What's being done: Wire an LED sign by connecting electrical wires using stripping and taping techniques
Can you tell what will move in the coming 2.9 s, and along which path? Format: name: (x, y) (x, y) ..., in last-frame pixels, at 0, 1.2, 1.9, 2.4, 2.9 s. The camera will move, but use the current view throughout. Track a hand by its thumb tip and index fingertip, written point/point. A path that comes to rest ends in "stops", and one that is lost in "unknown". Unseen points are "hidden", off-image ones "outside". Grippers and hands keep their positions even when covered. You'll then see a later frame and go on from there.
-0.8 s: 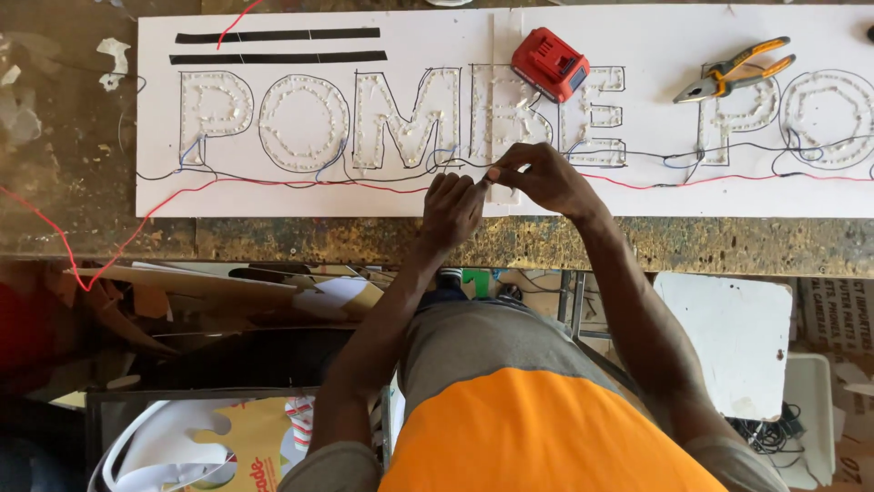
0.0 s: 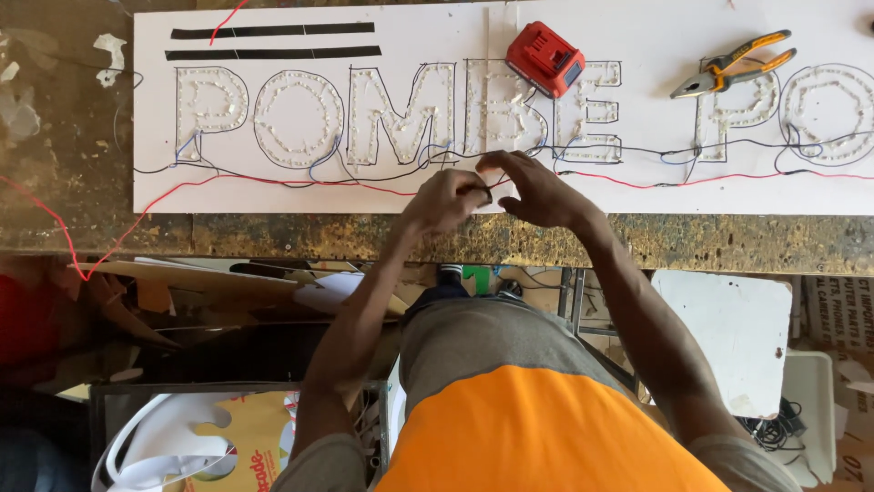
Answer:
long red wire: (489, 186) (480, 165) stops
left hand: (485, 201)/(489, 203) (483, 169)/(485, 179) (480, 169)/(483, 188) (477, 171)/(483, 185) (478, 175)/(474, 190)
right hand: (500, 202)/(479, 162) (478, 190)/(491, 174) (485, 185)/(478, 186) (491, 187)/(490, 183) (509, 176)/(495, 185)

